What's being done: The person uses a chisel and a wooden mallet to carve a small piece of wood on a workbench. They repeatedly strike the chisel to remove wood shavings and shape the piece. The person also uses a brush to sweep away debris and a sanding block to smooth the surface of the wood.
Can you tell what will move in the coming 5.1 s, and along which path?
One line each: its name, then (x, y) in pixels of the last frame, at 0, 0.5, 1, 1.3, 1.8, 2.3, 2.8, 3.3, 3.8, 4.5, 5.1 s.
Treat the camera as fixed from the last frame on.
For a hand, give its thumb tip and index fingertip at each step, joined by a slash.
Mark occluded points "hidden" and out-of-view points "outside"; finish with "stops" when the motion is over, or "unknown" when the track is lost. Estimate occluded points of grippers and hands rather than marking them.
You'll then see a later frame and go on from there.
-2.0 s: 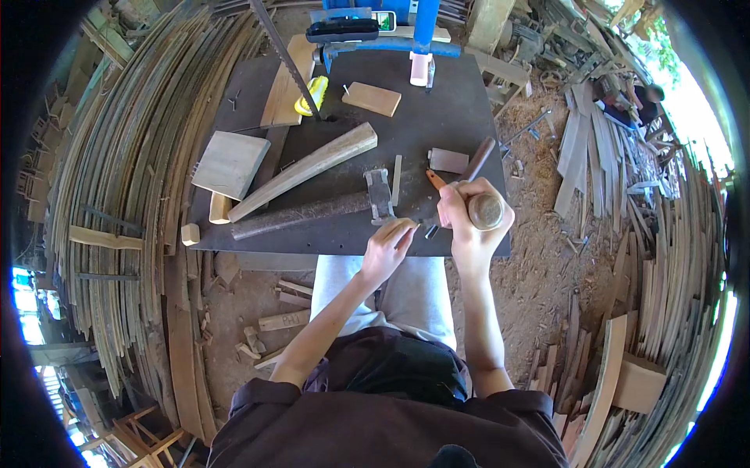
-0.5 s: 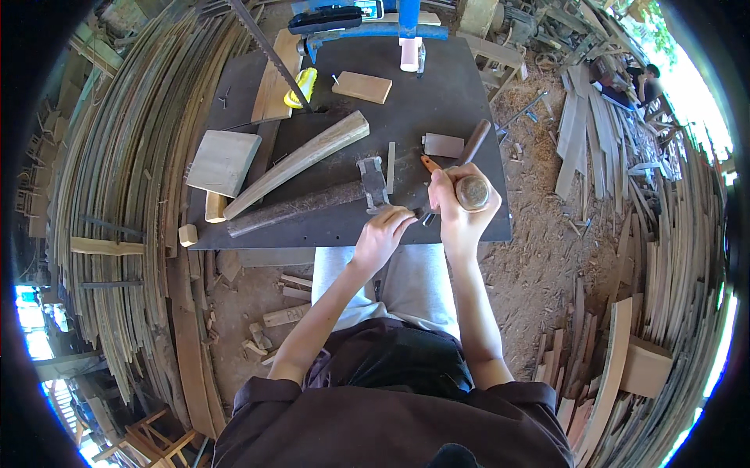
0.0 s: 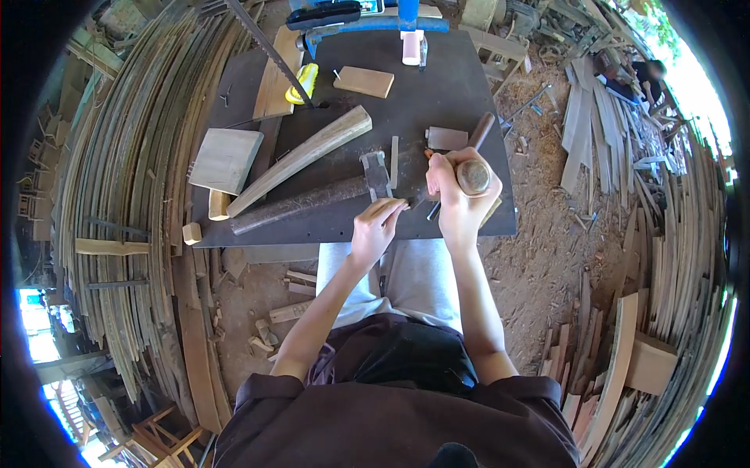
wide chisel with light brown handle: (451, 187) (460, 187) (483, 150) (459, 142) (485, 242) (422, 257) (457, 220) (457, 181) (441, 153) (394, 150) (394, 150)
long chisel with dark red-brown handle: (476, 139) (476, 139) (476, 139) (476, 139) (476, 139) (476, 139) (476, 139) (476, 139) (476, 139) (468, 156) (444, 197)
small thin wood workpiece: (405, 206) (402, 198) (387, 213) (379, 224) (380, 236) (392, 238) (379, 237) (359, 252) (372, 255) (370, 252) (400, 223)
left hand: (400, 211)/(401, 204) (393, 199)/(396, 192) (367, 218)/(369, 208) (355, 224)/(362, 217) (366, 220)/(367, 212) (380, 244)/(380, 224) (376, 251)/(376, 240) (356, 261)/(353, 252) (367, 263)/(366, 263) (374, 264)/(367, 254) (400, 229)/(398, 221)
right hand: (433, 161)/(439, 175) (451, 160)/(453, 172) (537, 158)/(520, 157) (510, 150)/(490, 146) (502, 206)/(500, 218) (399, 263)/(408, 253) (441, 164)/(447, 181) (490, 142)/(485, 149) (452, 131)/(462, 138) (472, 135)/(485, 137) (437, 184)/(468, 179)

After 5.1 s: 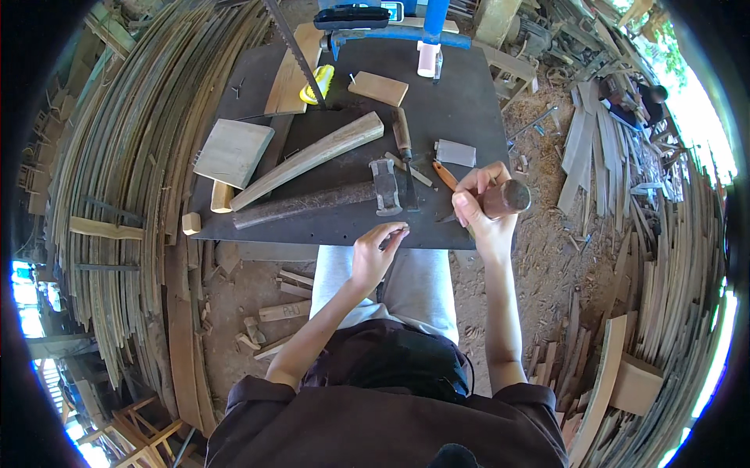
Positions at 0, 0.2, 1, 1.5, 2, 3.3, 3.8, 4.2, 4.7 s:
long chisel with dark red-brown handle: (483, 205) (472, 208) (493, 253) (488, 250) (493, 254) (486, 234) (492, 231) (488, 223) (492, 236)
right hand: (449, 194)/(478, 191) (448, 204)/(468, 196) (523, 240)/(526, 264) (515, 230)/(522, 260) (497, 227)/(511, 258) (470, 194)/(476, 214) (479, 194)/(481, 219) (481, 192)/(492, 218) (515, 205)/(521, 238)

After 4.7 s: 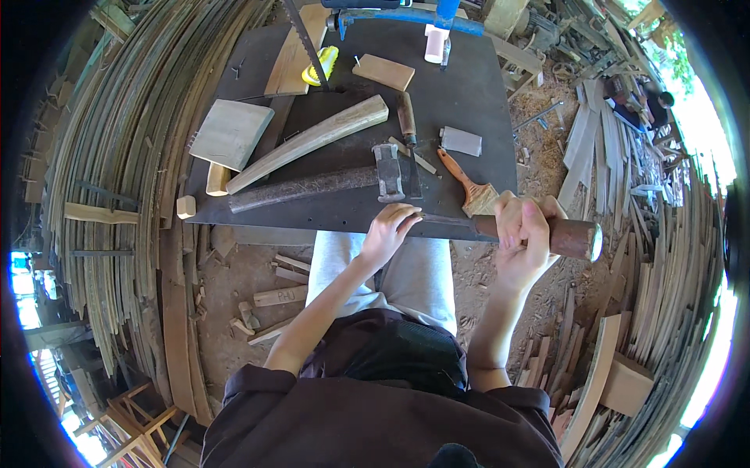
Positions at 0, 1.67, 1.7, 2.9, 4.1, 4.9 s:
long chisel with dark red-brown handle: (511, 230) (513, 249) (512, 250) (517, 252) (488, 214) (485, 228)
left hand: (418, 222)/(416, 209) (410, 227)/(409, 221) (409, 227)/(409, 221) (416, 220)/(417, 213) (407, 209)/(410, 203) (404, 213)/(403, 206)
right hand: (527, 199)/(531, 233) (510, 224)/(516, 257) (509, 224)/(516, 257) (497, 209)/(504, 240) (472, 180)/(473, 194) (467, 200)/(469, 217)

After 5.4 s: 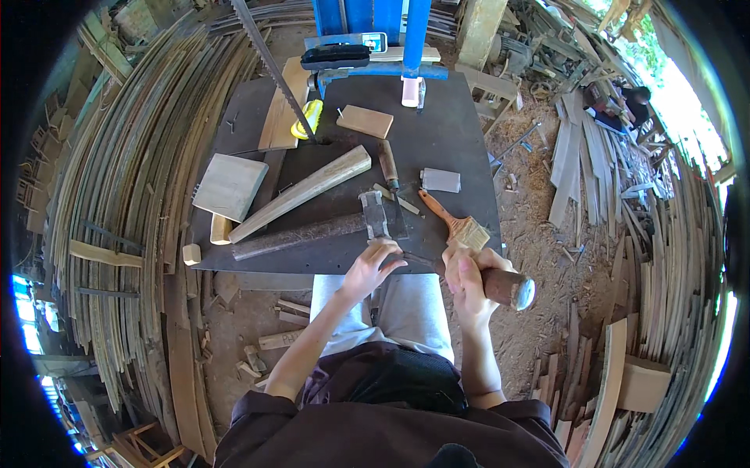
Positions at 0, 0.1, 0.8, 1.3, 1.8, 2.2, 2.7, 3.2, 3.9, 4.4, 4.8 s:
long chisel with dark red-brown handle: (466, 275) (466, 276) (466, 270) (460, 261) (479, 268) (464, 252) (461, 256) (464, 260) (465, 257) (466, 246) (462, 251)
left hand: (403, 263)/(396, 252) (404, 263)/(397, 253) (400, 261)/(399, 254) (395, 257)/(395, 251) (398, 253)/(400, 248) (396, 248)/(397, 243) (400, 252)/(402, 246) (402, 255)/(402, 247) (410, 261)/(406, 254) (405, 256)/(404, 251) (401, 254)/(402, 249)
right hand: (461, 253)/(472, 282) (462, 256)/(474, 284) (458, 245)/(471, 272) (448, 235)/(454, 255) (465, 242)/(475, 269) (449, 226)/(455, 249) (446, 229)/(450, 247) (447, 237)/(451, 253) (450, 232)/(457, 248) (458, 218)/(460, 237) (448, 221)/(454, 242)

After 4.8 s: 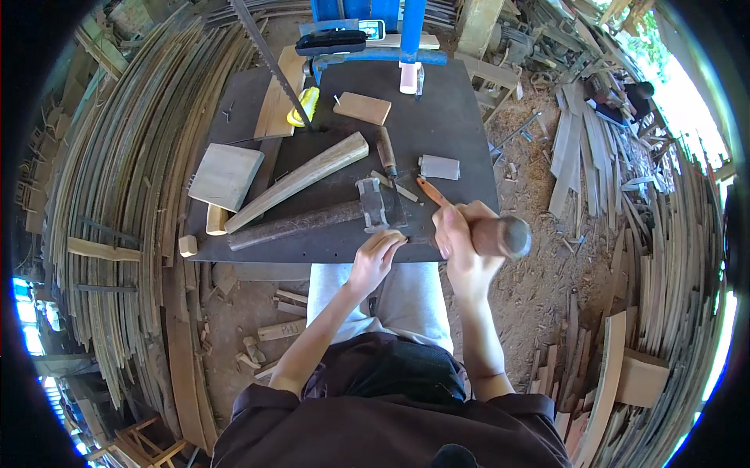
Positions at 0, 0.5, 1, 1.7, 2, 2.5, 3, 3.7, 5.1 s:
long chisel with dark red-brown handle: (462, 239) (448, 239) (460, 246) (466, 261) (459, 278) (469, 242) (461, 245) (450, 247) (461, 264)
small thin wood workpiece: (405, 240) (396, 241) (399, 236) (405, 247) (403, 245) (386, 247) (402, 249) (398, 241) (399, 251)
left hand: (399, 243)/(400, 237) (390, 241)/(391, 235) (395, 241)/(394, 234) (402, 254)/(402, 247) (401, 259)/(402, 252) (389, 258)/(382, 244) (403, 259)/(399, 248) (394, 247)/(392, 239) (400, 260)/(395, 250)
right hand: (447, 208)/(454, 229) (424, 216)/(430, 229) (446, 217)/(455, 243) (457, 234)/(468, 260) (447, 257)/(453, 278) (470, 211)/(483, 238) (459, 210)/(473, 242) (446, 220)/(461, 248) (466, 241)/(478, 268)

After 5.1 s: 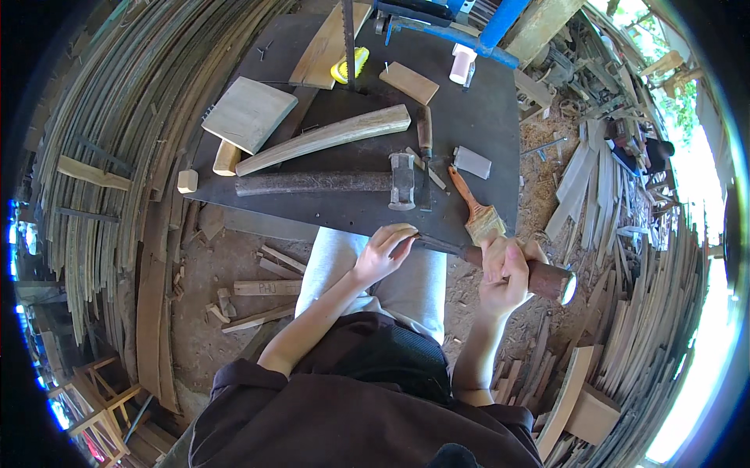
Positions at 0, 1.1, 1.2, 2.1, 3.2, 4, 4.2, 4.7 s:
long chisel with dark red-brown handle: (498, 264) (480, 288) (480, 290) (481, 291) (501, 276) (494, 292) (498, 284) (507, 301)
right hand: (509, 243)/(512, 272) (463, 271)/(477, 290) (462, 274)/(478, 295) (456, 291)/(476, 304) (527, 270)/(525, 291) (499, 305)/(509, 310) (521, 286)/(522, 303) (533, 328)/(545, 330)

